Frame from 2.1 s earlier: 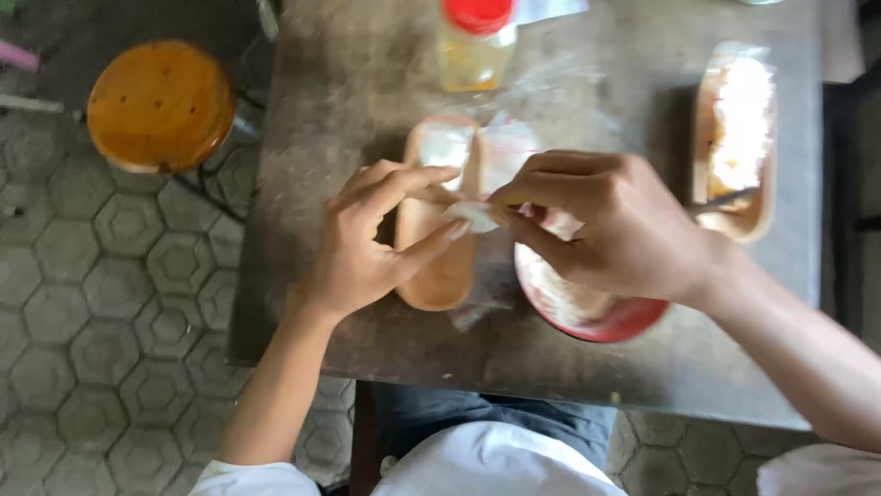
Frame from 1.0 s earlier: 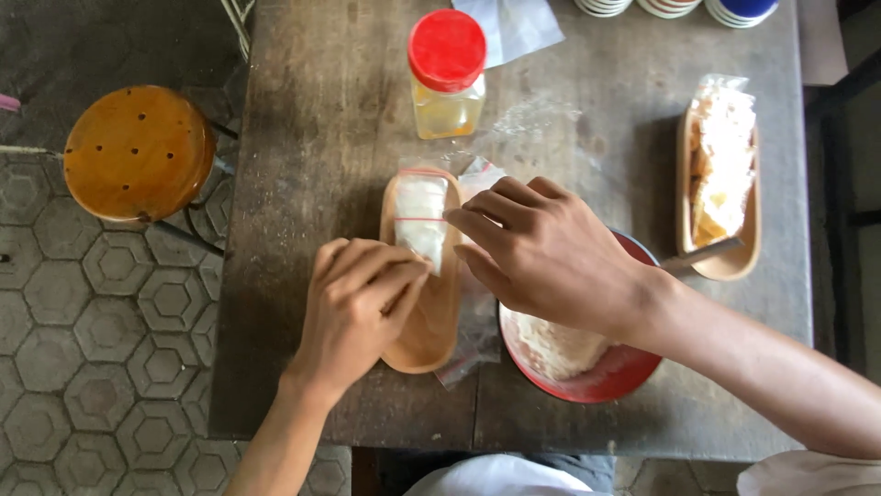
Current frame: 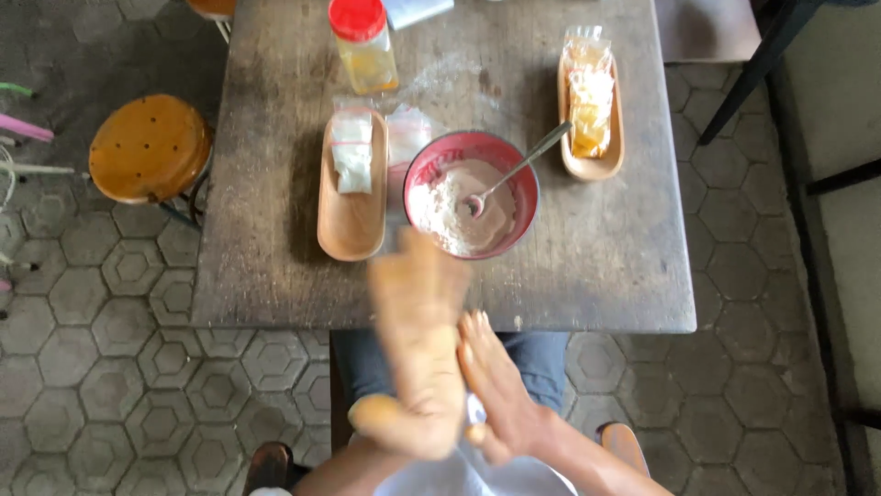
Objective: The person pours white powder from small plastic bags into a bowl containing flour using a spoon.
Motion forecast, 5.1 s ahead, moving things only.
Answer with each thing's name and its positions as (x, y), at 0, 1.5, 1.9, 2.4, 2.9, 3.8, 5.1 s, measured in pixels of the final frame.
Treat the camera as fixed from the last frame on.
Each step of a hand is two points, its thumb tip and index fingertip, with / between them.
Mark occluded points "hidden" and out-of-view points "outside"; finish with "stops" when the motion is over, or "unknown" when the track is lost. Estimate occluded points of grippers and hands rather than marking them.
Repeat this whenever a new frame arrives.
small clear zip bag with red seal line: hidden hidden hidden hidden hidden (414, 141) (455, 145)
left hand: (441, 404)/(441, 297) (487, 332)/(471, 290) (384, 245)/(373, 219) (393, 167)/(389, 150) (393, 146)/(392, 139) (397, 163)/(394, 155) (435, 175)/(415, 109)
right hand: (488, 445)/(472, 353) (552, 329)/(538, 256) (532, 212)/(522, 201) (435, 115)/(440, 122) (448, 122)/(445, 127) (422, 147)/(424, 132) (471, 155)/(445, 115)

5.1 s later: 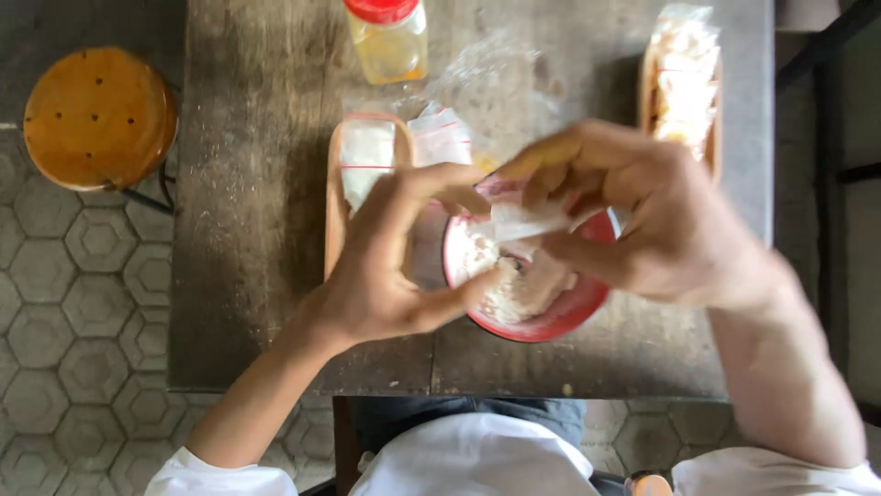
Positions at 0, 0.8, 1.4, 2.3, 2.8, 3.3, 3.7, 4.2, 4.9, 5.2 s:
small clear zip bag with red seal line: (523, 220) (532, 282) (532, 291) (553, 299) (557, 302) (555, 294) (554, 281) (553, 272) stops
left hand: (496, 269)/(473, 176) (541, 301)/(563, 249) (544, 313)/(566, 273) (542, 302)/(562, 279) (543, 303)/(563, 279) (544, 292)/(563, 277) (550, 281)/(567, 275) (543, 269)/(560, 265) stops
right hand: (545, 234)/(512, 177) (558, 288)/(555, 275) (556, 301)/(592, 316) (593, 291)/(578, 314) (593, 303)/(571, 313) (586, 288)/(566, 293) (580, 274)/(568, 254) (572, 297)/(564, 262) (610, 264)/(576, 270) (594, 270)/(572, 264)

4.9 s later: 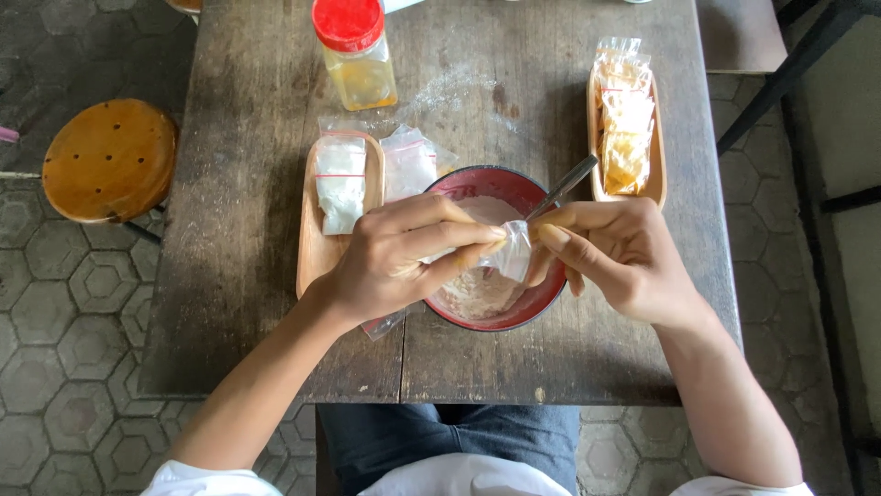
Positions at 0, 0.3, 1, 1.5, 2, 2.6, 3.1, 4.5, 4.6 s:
small clear zip bag with red seal line: (498, 248) (502, 250) (502, 246) (484, 260) (491, 255) (498, 242) (498, 254) (480, 232) (480, 227)
left hand: (488, 245)/(498, 234) (489, 246)/(498, 234) (492, 240)/(494, 231) (504, 282)/(509, 225) (521, 310)/(518, 222) (504, 272)/(504, 215) (527, 298)/(516, 216) (505, 263)/(491, 197) (507, 256)/(492, 195)
right hand: (542, 235)/(519, 248) (533, 245)/(519, 246) (524, 248)/(520, 245) (526, 260)/(514, 238) (523, 252)/(520, 244) (536, 239)/(531, 227) (534, 246)/(529, 236) (554, 173)/(573, 168) (560, 170)/(574, 178)

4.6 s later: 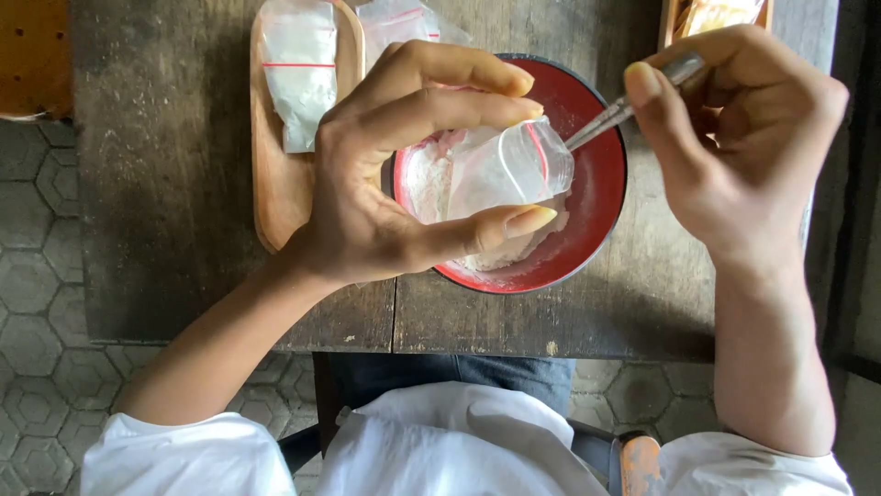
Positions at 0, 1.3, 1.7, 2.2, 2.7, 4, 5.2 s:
small clear zip bag with red seal line: (504, 169) (501, 189) (503, 179) (503, 173) (496, 174) (491, 149) (490, 163)
long metal spoon: (603, 121) (743, 104) (646, 202) (636, 254) (681, 213) (747, 118) (726, 100)
left hand: (541, 215)/(527, 116) (558, 210)/(530, 136) (543, 202)/(522, 132) (541, 213)/(535, 141) (542, 192)/(533, 139) (532, 177)/(513, 102) (535, 198)/(531, 117)
right hand: (627, 69)/(643, 83) outside/(868, 54) (721, 216)/(764, 201) (740, 373)/(684, 303) (843, 270)/(797, 245) outside/(827, 95) outside/(780, 63)

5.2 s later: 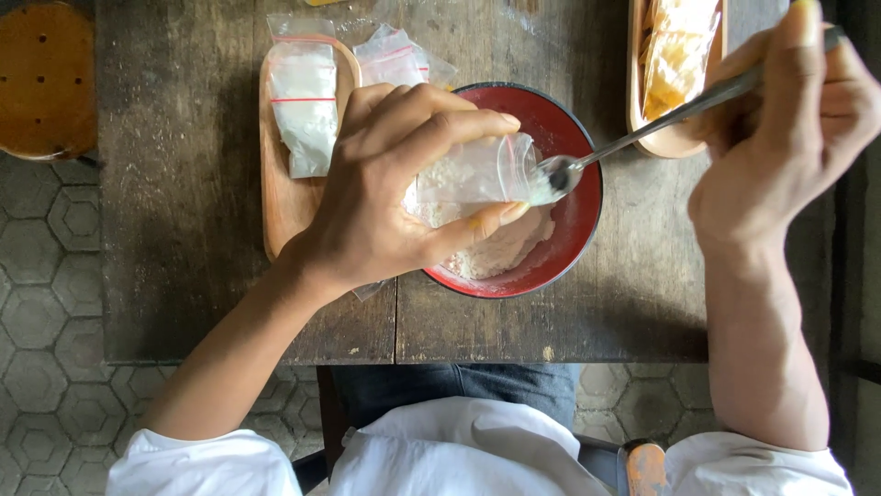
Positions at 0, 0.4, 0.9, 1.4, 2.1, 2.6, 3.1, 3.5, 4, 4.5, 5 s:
small clear zip bag with red seal line: (475, 175) (478, 192) (477, 187) (474, 176) (479, 165) (485, 150) (443, 130) (455, 141) (474, 177) (481, 186) (485, 178)
long metal spoon: (681, 113) (717, 97) (699, 106) (634, 203) (691, 170) (780, 82) (640, 131) (647, 114) (727, 93) (680, 115) (606, 248)
left hand: (517, 204)/(508, 133) (525, 218)/(505, 157) (527, 212)/(503, 148) (522, 189)/(496, 138) (521, 187)/(500, 128) (507, 186)/(496, 112) (449, 141)/(461, 93) (489, 180)/(461, 93) (521, 202)/(500, 133) (520, 211)/(503, 145) (521, 199)/(498, 137)
right hand: (805, 21)/(725, 80) outside/(808, 55) (858, 20)/(759, 76) (739, 208)/(736, 207) (846, 197)/(773, 242) outside (726, 73)/(655, 115) (768, 29)/(685, 90) outside/(801, 61) (849, 27)/(732, 93) (664, 323)/(661, 303)

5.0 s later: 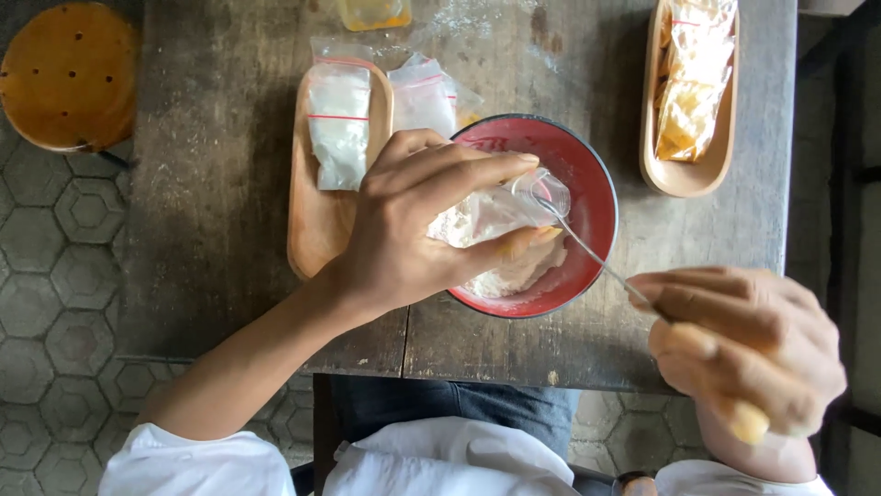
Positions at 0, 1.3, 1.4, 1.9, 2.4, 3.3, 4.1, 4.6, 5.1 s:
small clear zip bag with red seal line: (512, 208) (506, 212) (504, 209) (501, 214) (504, 213) (501, 209) (505, 197) (505, 196) (498, 182)
long metal spoon: (619, 281) (639, 188) (653, 180) (717, 158) (704, 164) (664, 192) (621, 259) (642, 239) (705, 132)
left hand: (543, 230)/(527, 173) (540, 243)/(528, 177) (538, 242)/(529, 174) (542, 237)/(530, 174) (546, 246)/(532, 180) (544, 238)/(527, 176) (539, 217)/(520, 159) (541, 223)/(522, 161) (528, 208)/(513, 148)
right hand: (673, 357)/(670, 337) (728, 119)/(650, 168) (752, 99)/(677, 159) (854, 103)/(797, 133) (866, 100)/(770, 135) (771, 158)/(703, 175) (716, 333)/(676, 318) (792, 319)/(720, 283) outside/(763, 100)

